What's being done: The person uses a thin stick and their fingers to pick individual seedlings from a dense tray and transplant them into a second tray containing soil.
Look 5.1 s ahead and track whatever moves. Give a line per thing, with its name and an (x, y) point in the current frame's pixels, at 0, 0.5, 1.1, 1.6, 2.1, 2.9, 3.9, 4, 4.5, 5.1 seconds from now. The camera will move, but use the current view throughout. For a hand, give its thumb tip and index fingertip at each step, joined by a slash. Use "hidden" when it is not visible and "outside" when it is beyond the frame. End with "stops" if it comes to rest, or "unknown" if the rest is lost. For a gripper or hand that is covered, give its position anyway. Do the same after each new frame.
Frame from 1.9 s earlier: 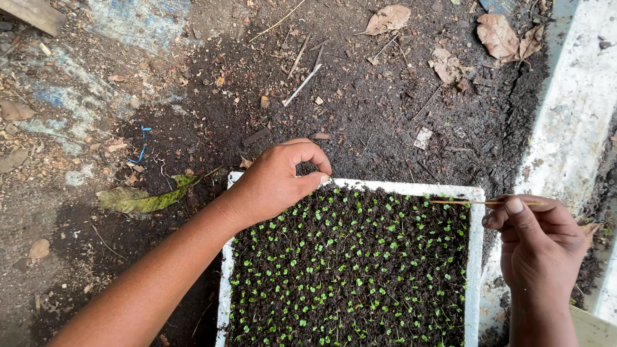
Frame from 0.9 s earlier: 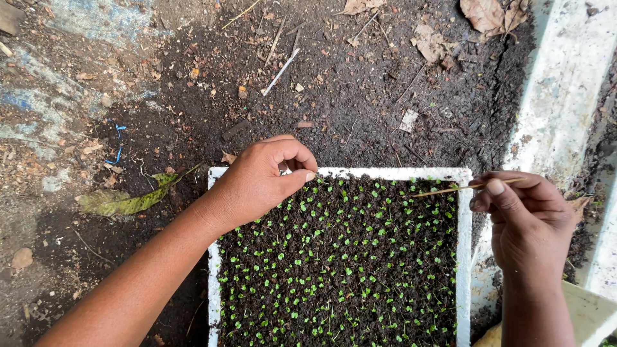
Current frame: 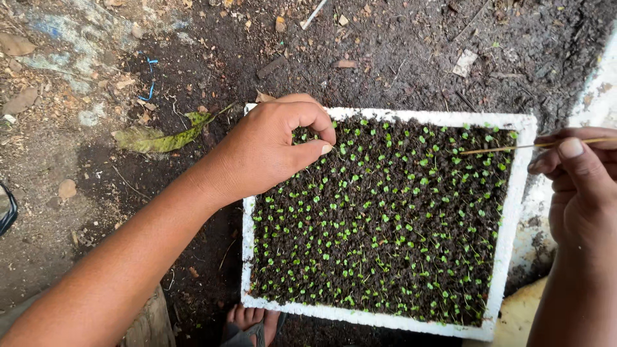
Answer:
thin wooden stick: (536, 146) (490, 282) (480, 301) (436, 276) (403, 252) (352, 234) (389, 225) (390, 224) (374, 215) (302, 163)
tiny green seedling: (335, 148) (379, 207) (371, 251) (337, 227) (300, 214) (271, 220) (251, 198) (249, 188) (252, 175) (258, 167)
left hand: (324, 145)/(326, 147) (364, 201)/(374, 206) (361, 246)/(366, 252) (327, 220)/(334, 226) (290, 207)/(299, 213) (262, 214)/(270, 220) (240, 196)/(250, 198) (241, 186)/(245, 186) (244, 173)/(250, 172) (248, 165)/(256, 163)
right hand: (567, 143)/(561, 136) (523, 293)/(520, 277) (505, 312)/(501, 298) (456, 290)/(453, 273) (427, 261)/(421, 247) (368, 240)/(367, 228) (414, 231)/(407, 221) (415, 229)/(408, 220) (394, 219)/(390, 208) (313, 163)/(309, 153)

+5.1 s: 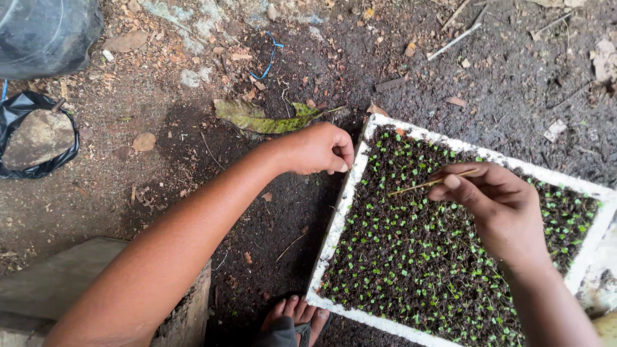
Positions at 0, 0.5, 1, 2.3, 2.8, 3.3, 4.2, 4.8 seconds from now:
thin wooden stick: (433, 182) (428, 168) (408, 187) (395, 185) (386, 185) (376, 184) outside outside
tiny green seedling: (348, 171) (361, 170) (354, 181) (358, 189) (360, 186) (362, 185) hidden hidden
left hand: (340, 167)/(349, 167) (355, 166)/(362, 167) (347, 177)/(354, 177) (357, 180)/(360, 186) (356, 175)/(365, 178) (357, 165)/(365, 167) (402, 271)/(395, 269) (383, 336)/(377, 329)
right hand: (448, 185)/(442, 175) (447, 166)/(442, 160) (424, 191)/(417, 181) (410, 183)/(407, 176) (401, 185)/(396, 179) (390, 184)/(383, 181) outside outside

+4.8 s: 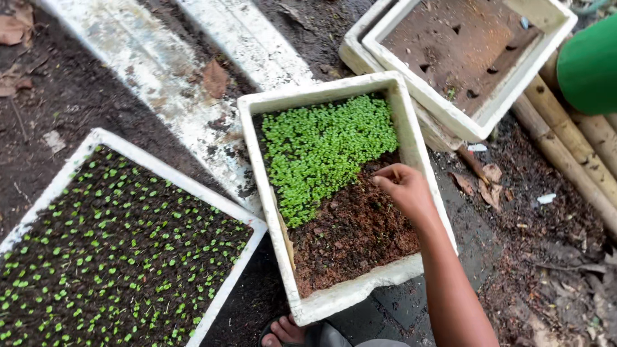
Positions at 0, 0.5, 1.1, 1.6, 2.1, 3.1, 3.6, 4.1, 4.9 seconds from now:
thin wooden stick: (395, 174) (374, 175) (391, 212) (358, 266) (365, 252) (365, 250) (379, 246) (383, 233) (356, 164)
tiny green seedling: hidden hidden (367, 206) (333, 241) (340, 252) (340, 260) (337, 257) (221, 232) (75, 276)
right hand: (379, 167)/(382, 164) (367, 182)/(365, 179) (369, 211)/(368, 208) (343, 255)/(342, 248) (343, 258)/(333, 240) (342, 265)/(347, 261) (354, 260)/(360, 257) (366, 244)/(386, 247) (353, 175)/(341, 173)

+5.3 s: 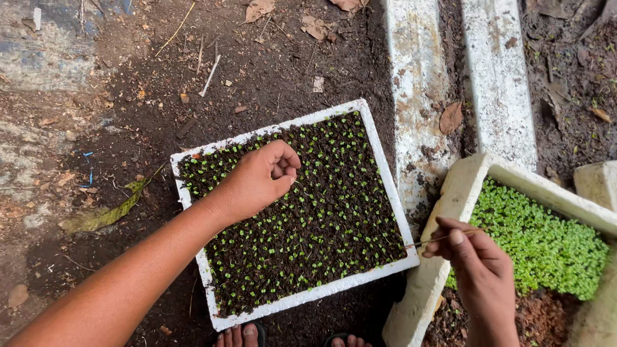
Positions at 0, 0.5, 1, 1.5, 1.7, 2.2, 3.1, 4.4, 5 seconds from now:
thin wooden stick: (439, 238) (434, 149) (393, 127) (400, 116) (400, 113) (392, 107) (383, 116) (328, 111) (319, 115)
tiny green seedling: (296, 180) (297, 138) (340, 136) (330, 102) (343, 108) (345, 112) (322, 116) (295, 125) (296, 126)
left hand: (293, 177)/(295, 171) (292, 137)/(297, 129) (335, 133)/(347, 125) (325, 103)/(333, 88) (338, 106)/(347, 91) (341, 106)/(354, 93) (317, 114)/(330, 103) (293, 121)/(307, 109) (291, 116)/(307, 108)
right hand: (453, 236)/(441, 220) (436, 152)/(437, 138) (402, 123)/(402, 117) (409, 116)/(411, 108) (406, 114)/(408, 108) (397, 108)/(399, 103) (392, 115)/(394, 110) (335, 109)/(338, 101) (323, 113)/(324, 107)

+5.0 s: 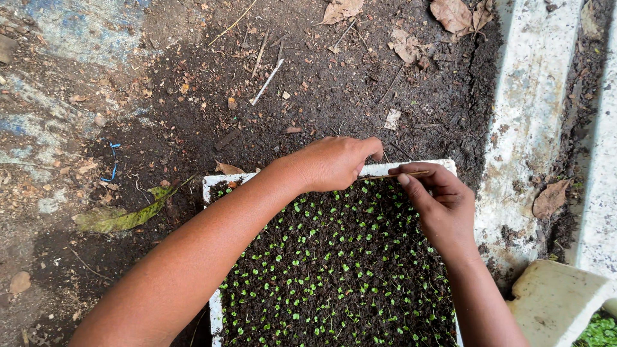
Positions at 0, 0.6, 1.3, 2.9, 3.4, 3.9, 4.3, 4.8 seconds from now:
thin wooden stick: (393, 175) (395, 176) (384, 178) outside outside outside outside outside
right hand: (400, 175)/(402, 166) (400, 174)/(402, 166) (391, 179)/(389, 173) outside outside outside outside outside

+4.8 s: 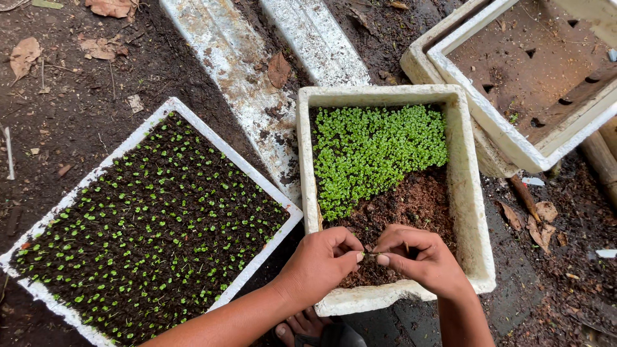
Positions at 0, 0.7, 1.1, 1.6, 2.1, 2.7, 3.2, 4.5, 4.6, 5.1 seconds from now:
thin wooden stick: (406, 248) (395, 245) (393, 239) (356, 255) (373, 245) (367, 271) (367, 272) (401, 228) (395, 226) (321, 211)
tiny green seedling: (369, 254) (368, 255) (352, 238) (334, 244) (344, 248) (343, 254) (343, 252) (181, 216) (166, 224) (139, 234)
left hand: (359, 254)/(360, 258) (362, 258)/(363, 257) (343, 240)/(346, 237) (327, 244)/(328, 243) (332, 251)/(333, 249) (343, 260)/(340, 257) (337, 254)/(339, 256) (171, 220)/(177, 220) (155, 227)/(159, 229) (125, 236)/(135, 237)
right hand: (379, 260)/(376, 257) (371, 257)/(372, 254) (364, 246)/(359, 238) (358, 255)/(346, 251) (353, 254)/(353, 252) (350, 263)/(349, 250) (350, 262)/(348, 255) (379, 229)/(396, 245) (373, 226)/(391, 243) (321, 206)/(311, 204)

